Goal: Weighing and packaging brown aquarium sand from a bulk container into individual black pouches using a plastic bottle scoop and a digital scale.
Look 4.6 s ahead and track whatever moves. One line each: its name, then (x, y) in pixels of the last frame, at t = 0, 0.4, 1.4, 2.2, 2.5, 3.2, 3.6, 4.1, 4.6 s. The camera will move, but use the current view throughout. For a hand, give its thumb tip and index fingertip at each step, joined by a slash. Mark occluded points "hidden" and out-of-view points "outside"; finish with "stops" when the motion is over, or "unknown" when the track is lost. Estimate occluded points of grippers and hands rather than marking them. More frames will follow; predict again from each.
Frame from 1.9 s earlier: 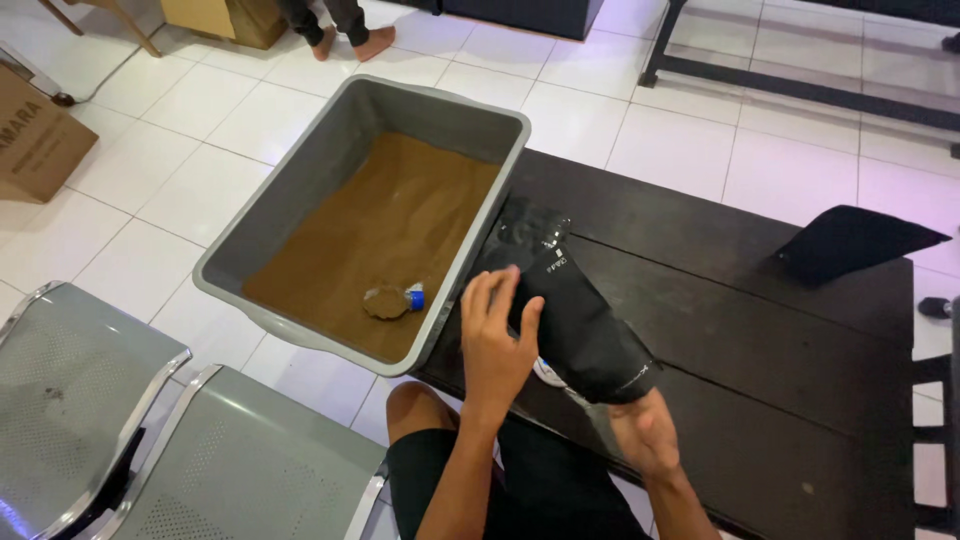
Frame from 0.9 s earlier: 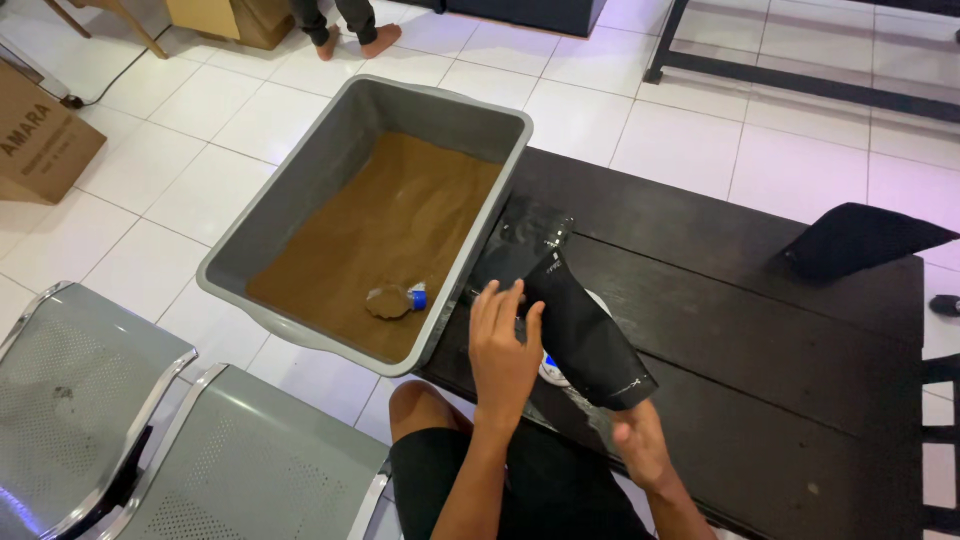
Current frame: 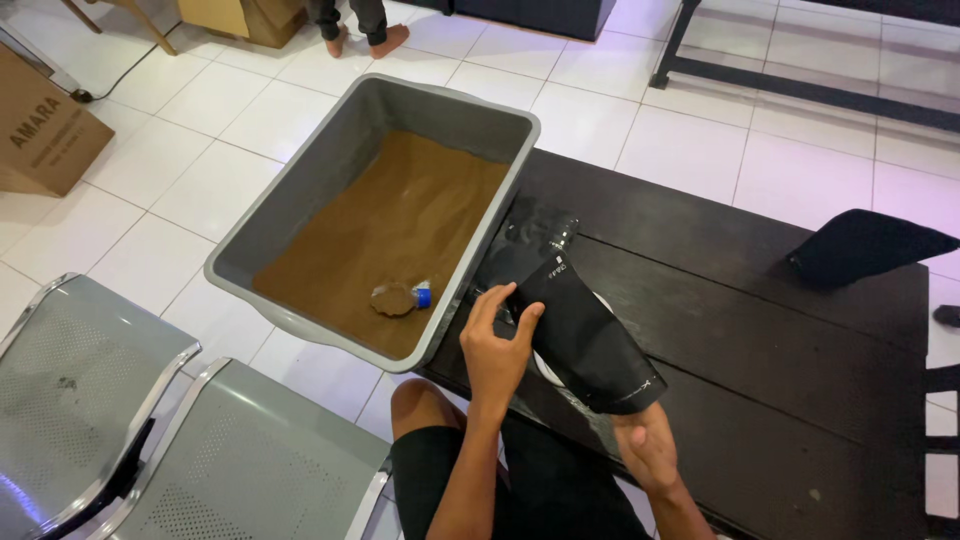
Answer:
black stand-up pouch: (591, 337) (592, 337) (584, 367) (508, 316) (313, 255) (279, 253) (277, 253) (295, 244) (361, 246)
plastic bottle scoop with blue cap: (401, 299) (401, 299) (401, 299) (401, 299) (401, 299) (405, 302) (398, 277) (388, 243) (398, 171)
left hand: (538, 306)/(516, 285) (541, 319)/(516, 316) (520, 333)/(503, 359) (538, 384)/(532, 259) (330, 259)/(274, 232) (291, 237)/(241, 241) (303, 240)/(239, 238) (331, 244)/(253, 222) (395, 252)/(346, 214)
right hand: (635, 425)/(617, 363) (635, 405)/(621, 368) (641, 427)/(625, 424) (526, 373)/(545, 342) (394, 227)/(395, 215) (431, 303)/(436, 286) (384, 226)/(379, 219) (400, 259)/(395, 249) (428, 172)/(404, 151)

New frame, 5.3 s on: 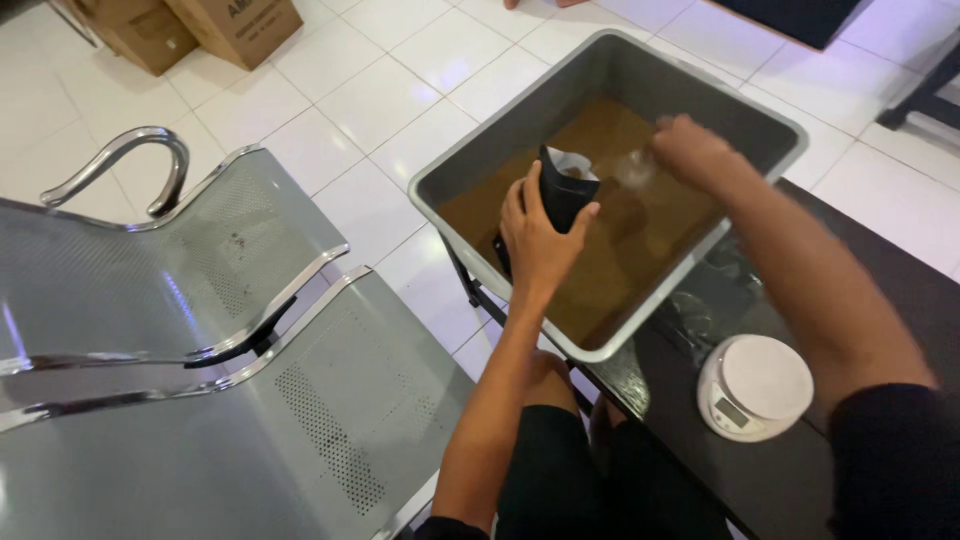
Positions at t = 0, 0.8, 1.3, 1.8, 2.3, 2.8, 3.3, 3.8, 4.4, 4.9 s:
black stand-up pouch: (558, 198) (561, 199) (584, 223) (588, 222) (576, 212) (585, 217) (588, 223) (569, 205) (555, 202) (581, 216)
plastic bottle scoop with blue cap: (642, 162) (627, 224) (627, 186) (695, 147) (584, 286) (675, 185) (623, 185) (668, 192) (616, 265) (651, 146)
left hand: (596, 209)/(536, 161) (596, 210)/(541, 161) (623, 247)/(588, 183) (619, 238)/(580, 181) (613, 222)/(564, 171) (618, 236)/(576, 180) (621, 244)/(585, 184) (602, 217)/(553, 169) (594, 210)/(537, 168) (607, 233)/(575, 178)
right hand: (662, 157)/(660, 148) (634, 240)/(646, 235) (655, 193)/(638, 176) (721, 139)/(711, 136) (598, 303)/(577, 295) (694, 186)/(689, 180) (648, 182)/(625, 160) (686, 192)/(680, 177) (632, 279)/(630, 271) (692, 147)/(662, 127)

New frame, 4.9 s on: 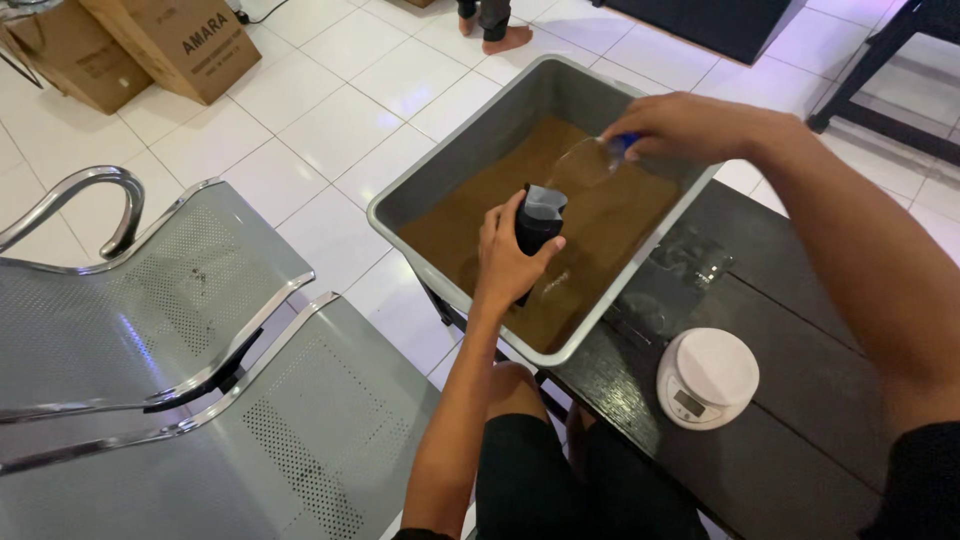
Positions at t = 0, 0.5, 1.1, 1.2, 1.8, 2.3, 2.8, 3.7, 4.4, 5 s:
black stand-up pouch: (537, 228) (525, 225) (513, 215) (514, 213) (542, 226) (535, 222) (534, 204) (723, 348) (723, 348) (739, 298)
plastic bottle scoop with blue cap: (591, 159) (606, 137) (538, 300) (547, 292) (625, 160) (595, 151) (568, 290) stops
left hand: (559, 242)/(525, 192) (554, 233)/(510, 191) (541, 221)/(494, 181) (540, 220)/(497, 181) (562, 241)/(534, 193) (561, 241)/(522, 193) (573, 213)/(521, 167) (691, 345)/(678, 295) (635, 343)/(631, 314) (814, 356)/(718, 242)
right hand: (629, 158)/(601, 141) (650, 129)/(621, 116) (551, 283)/(541, 282) (559, 296)/(541, 292) (660, 152)/(636, 148) (627, 149)/(602, 129) (547, 270)/(552, 230) (750, 392)/(767, 382) (773, 401)/(774, 396) (753, 344)/(759, 336)

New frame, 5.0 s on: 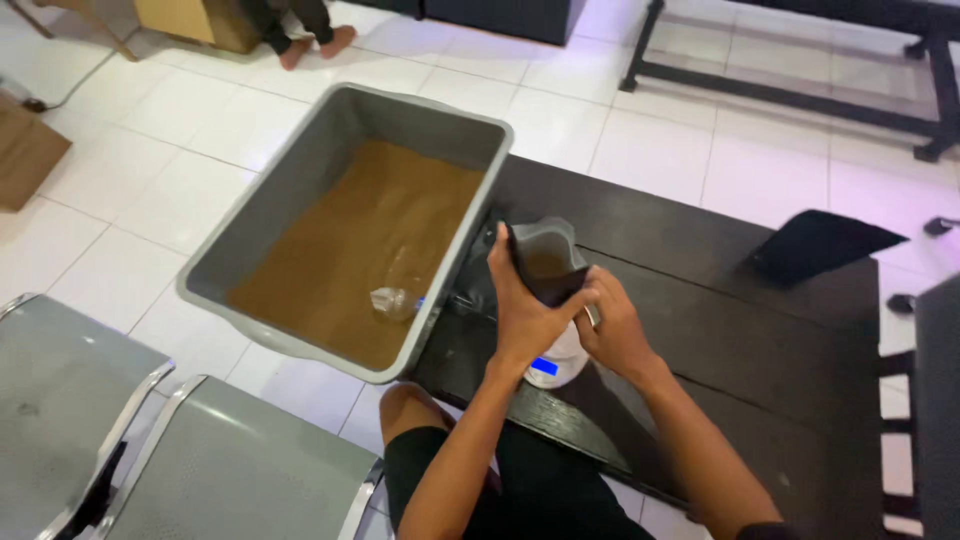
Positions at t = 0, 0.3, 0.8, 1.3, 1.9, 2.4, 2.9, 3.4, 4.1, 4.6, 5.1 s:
black stand-up pouch: (546, 267) (348, 235) (288, 261) (302, 255) (324, 251) (333, 255) (319, 254) (448, 218) (558, 308) stops
plastic bottle scoop with blue cap: (394, 303) (394, 303) (391, 310) (378, 257) (361, 181) (329, 199) (381, 228) (395, 327) stops
left hand: (599, 300)/(498, 227) (397, 249)/(290, 203) (323, 270)/(231, 238) (330, 271)/(241, 233) (346, 278)/(269, 233) (353, 281)/(288, 234) (346, 271)/(268, 232) (494, 248)/(382, 185) (519, 336)/(490, 277) (503, 345)/(485, 295) (514, 314)/(504, 283)
right hand: (576, 301)/(577, 293) (426, 245)/(427, 230) (440, 316)/(395, 291) (342, 205)/(343, 194) (365, 157)/(382, 180) (313, 176)/(348, 180) (386, 231)/(389, 216) (480, 271)/(478, 230) (589, 336)/(601, 308) (592, 340)/(598, 314) (582, 340)/(589, 325)

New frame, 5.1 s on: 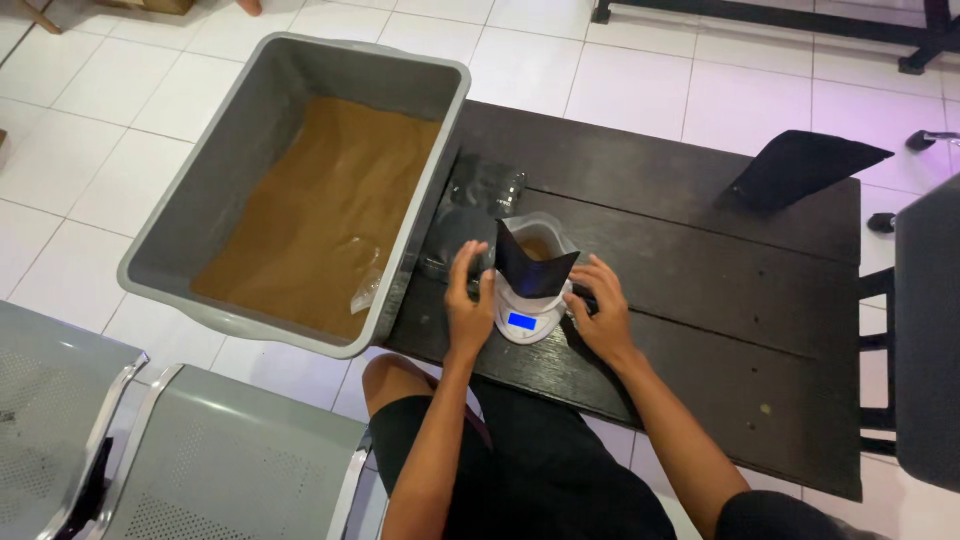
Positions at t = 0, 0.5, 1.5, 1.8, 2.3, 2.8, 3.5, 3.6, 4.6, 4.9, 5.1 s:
black stand-up pouch: (534, 261) (478, 256) (422, 256) (413, 260) (417, 256) (498, 250) (536, 268) stops
left hand: (489, 272)/(475, 241) (454, 282)/(460, 280) (425, 297)/(425, 294) (427, 295)/(429, 292) (424, 294)/(419, 289) (464, 269)/(461, 258) (473, 299)/(471, 254) (473, 297)/(474, 256) (490, 284)/(477, 254) (505, 262)/(501, 248) (498, 267)/(499, 266)
right hand: (562, 292)/(568, 277) (516, 323)/(547, 270) (465, 307)/(489, 244) (449, 301)/(462, 230) (462, 304)/(482, 238) (533, 277)/(538, 274) (581, 286)/(584, 264) (575, 288)/(578, 265) (567, 289)/(572, 273) (562, 279)/(572, 259) (562, 271)/(561, 270)

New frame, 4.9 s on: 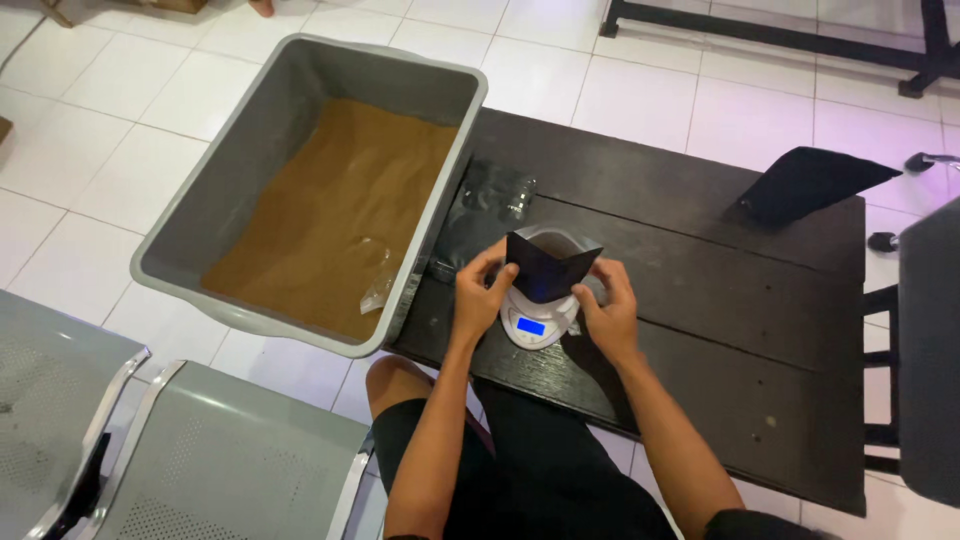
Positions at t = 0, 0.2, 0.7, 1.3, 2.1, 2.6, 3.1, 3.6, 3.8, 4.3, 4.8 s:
black stand-up pouch: (549, 268) (548, 269) (561, 304) (565, 334) (567, 324) (577, 328) (578, 337) (643, 304) (722, 297) (820, 284) (865, 241)
left hand: (520, 263)/(515, 250) (512, 268)/(512, 267) (565, 310)/(545, 313) (573, 317)/(562, 311) (571, 318)/(564, 315) (568, 324)/(580, 309) (551, 315)/(565, 304) (634, 278)/(647, 270) (732, 279)/(737, 252) (811, 302)/(804, 264) (848, 262)/(839, 219)
right hand: (574, 281)/(585, 263) (576, 274)/(574, 272) (571, 305)/(583, 291) (578, 311)/(583, 307) (601, 297)/(592, 303) (572, 336)/(594, 306) (605, 309)/(599, 302) (627, 341)/(650, 286) (713, 316)/(730, 290) (804, 330)/(863, 311) (809, 328)/(856, 309)

